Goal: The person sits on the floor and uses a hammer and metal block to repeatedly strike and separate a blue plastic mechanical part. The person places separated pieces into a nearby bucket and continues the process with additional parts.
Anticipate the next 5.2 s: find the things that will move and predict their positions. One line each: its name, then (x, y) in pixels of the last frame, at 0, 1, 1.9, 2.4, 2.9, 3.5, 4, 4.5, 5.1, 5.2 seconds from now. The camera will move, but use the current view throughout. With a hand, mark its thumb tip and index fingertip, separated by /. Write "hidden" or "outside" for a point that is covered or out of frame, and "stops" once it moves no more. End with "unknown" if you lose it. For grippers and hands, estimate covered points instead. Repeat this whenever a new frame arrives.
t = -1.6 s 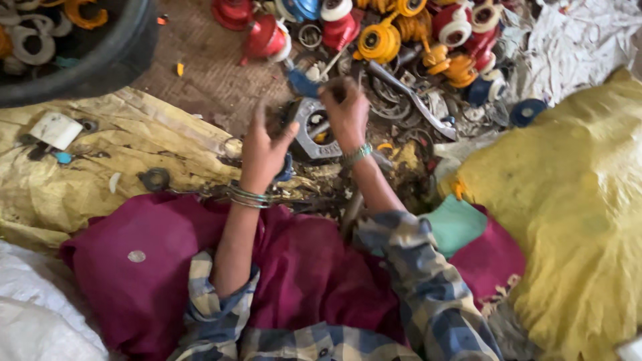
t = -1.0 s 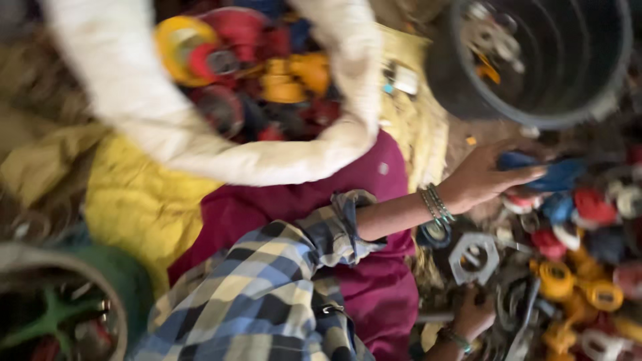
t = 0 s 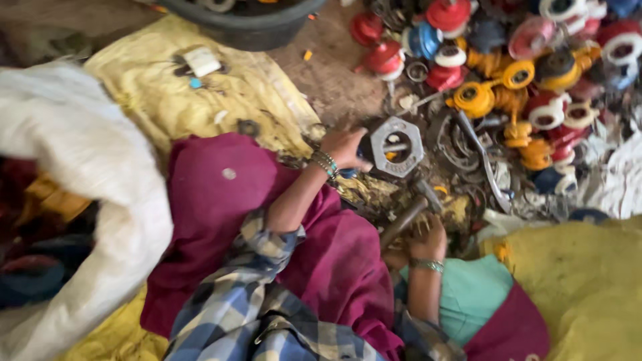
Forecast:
hammer with wooden handle: (405, 217) (405, 217) (405, 217) (405, 217) (405, 217) (401, 224) (430, 203) (423, 204) (429, 201) (459, 209)
blue regulator body with nozzle: (349, 166) (360, 148) (369, 184) (365, 203) (366, 142) (377, 139) (380, 142) stops
left hand: (369, 167)/(367, 131) (353, 120)/(365, 126) (376, 162)/(378, 164) (383, 186)/(359, 181) (357, 124)/(349, 140) (367, 120)/(359, 125) (367, 120)/(361, 128) stops
right hand: (417, 221)/(422, 215) (401, 201)/(439, 201) (396, 193)/(396, 186) (393, 193)/(398, 189) (407, 204)/(428, 197) (408, 203)/(403, 205) (409, 221)/(432, 208) (402, 219)/(438, 201) (407, 218)/(445, 199) (424, 221)/(472, 205)

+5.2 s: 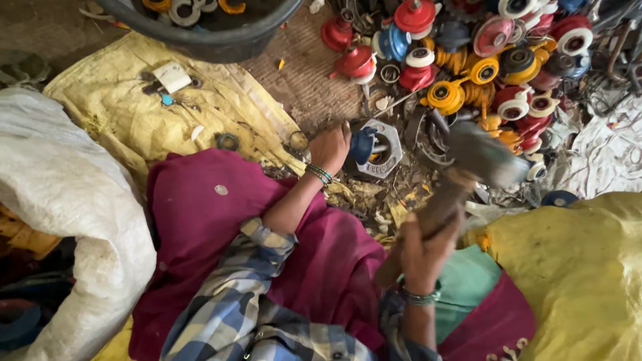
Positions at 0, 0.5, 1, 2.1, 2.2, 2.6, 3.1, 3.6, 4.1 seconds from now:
hammer with wooden handle: (443, 206) (360, 228) (347, 222) stops
blue regulator body with nozzle: (361, 145) (348, 130) (350, 137) (356, 124) (359, 118) (348, 67) outside outside outside
left hand: (349, 124)/(342, 132) (333, 111)/(340, 126) (339, 117)/(350, 127) (368, 124)/(349, 107) (369, 124)/(354, 103) (350, 67)/(336, 38) (39, 133)/(30, 57) (291, 55)/(301, 64) (296, 81)/(300, 82)
right hand: (410, 217)/(454, 198) (352, 230)/(352, 217) (357, 212)/(362, 194) (372, 148)/(373, 139) (374, 146)/(373, 139) (386, 124)/(389, 121) (390, 123)/(394, 117) (364, 127)/(361, 121) (398, 67)/(395, 43)

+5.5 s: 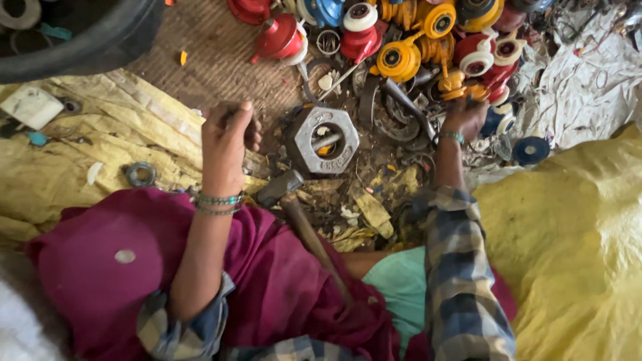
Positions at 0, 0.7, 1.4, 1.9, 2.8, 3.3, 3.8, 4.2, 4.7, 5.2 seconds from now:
small blue cap pieces: (244, 125) (283, 129) (279, 125) (284, 129) (293, 138) (287, 140) (282, 146) (281, 143) (267, 124) (277, 114)
left hand: (248, 105)/(250, 117) (273, 105)/(277, 105) (283, 111)/(281, 109) (292, 126)/(292, 119) (297, 121)/(293, 109) (275, 119)/(289, 125) (263, 125)/(278, 131) (262, 123)/(277, 129) (248, 110)/(260, 109) (255, 100)/(270, 101)
right hand: (464, 84)/(480, 87) (387, 131)/(395, 133) (370, 183)/(373, 165) (398, 135)/(391, 131) (369, 132)/(377, 126) (358, 110)/(358, 101) (447, 134)/(457, 136) (452, 138)/(457, 143) (479, 113)/(490, 119) (316, 94)/(312, 87)

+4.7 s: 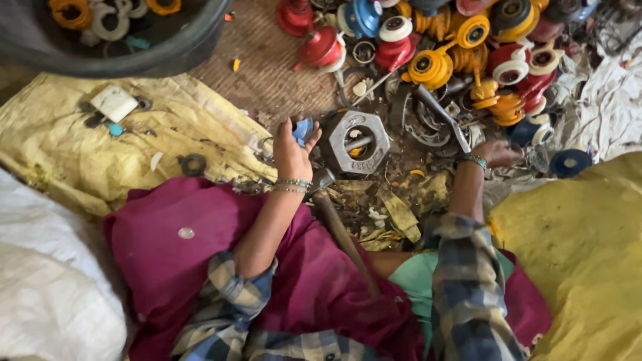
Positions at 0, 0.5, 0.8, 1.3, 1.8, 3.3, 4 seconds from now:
small blue cap pieces: (303, 130) (312, 121) (303, 115) (306, 109) (307, 107) (274, 150) outside
left hand: (286, 117)/(297, 116) (293, 107)/(307, 109) (281, 101)/(291, 100) (287, 97)/(300, 96) (288, 91)/(301, 91) (257, 129)/(273, 131) outside
right hand: (515, 125)/(526, 131) (351, 102)/(347, 96) (343, 99)/(345, 99) (338, 93)/(340, 91) (341, 94)/(344, 85) (359, 157)/(353, 140) (317, 123)/(315, 116)

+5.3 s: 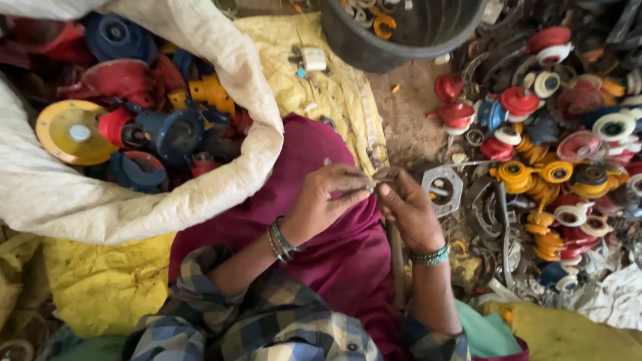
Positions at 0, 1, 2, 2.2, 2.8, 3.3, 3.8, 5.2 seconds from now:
hammer with wooden handle: (396, 256) (396, 256) (396, 256) (396, 256) (396, 256) (396, 256) (389, 241) (437, 240)
white woven sack of parts: (140, 120) (140, 120) (140, 120) (113, 112) (140, 100) (113, 105) (194, 131) (194, 131)
left hand: (367, 197)/(370, 184) (342, 194)/(340, 186) (264, 186)/(238, 159) (259, 166)/(227, 126) (209, 93)/(193, 63) (216, 72)/(190, 52) (307, 173)/(310, 156) (406, 166)/(411, 161)
right hand: (384, 186)/(376, 180) (367, 201)/(359, 189) (435, 263)/(443, 242) (439, 254)/(445, 232) (432, 237)/(438, 215) (427, 255)/(433, 233) (364, 224)/(364, 219) (442, 230)/(453, 228)

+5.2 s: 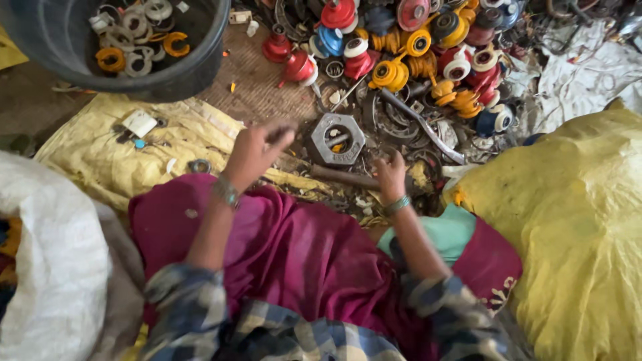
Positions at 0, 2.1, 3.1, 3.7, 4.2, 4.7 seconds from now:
yellow regulator with nozzle: (388, 74) (388, 74) (388, 74) (388, 74) (391, 107) (395, 104)
dark curved metal band: hidden hidden hidden (378, 102) (388, 90) hidden
left hand: (286, 140)/(289, 132) (303, 148)/(301, 145) (301, 153)/(299, 150) (303, 155)/(300, 154) (295, 156)/(298, 153) (303, 160)/(300, 156)
right hand: (375, 156)/(383, 146) outside (423, 21)/(426, 13) (368, 113)/(381, 109) (415, 76)/(415, 85) outside

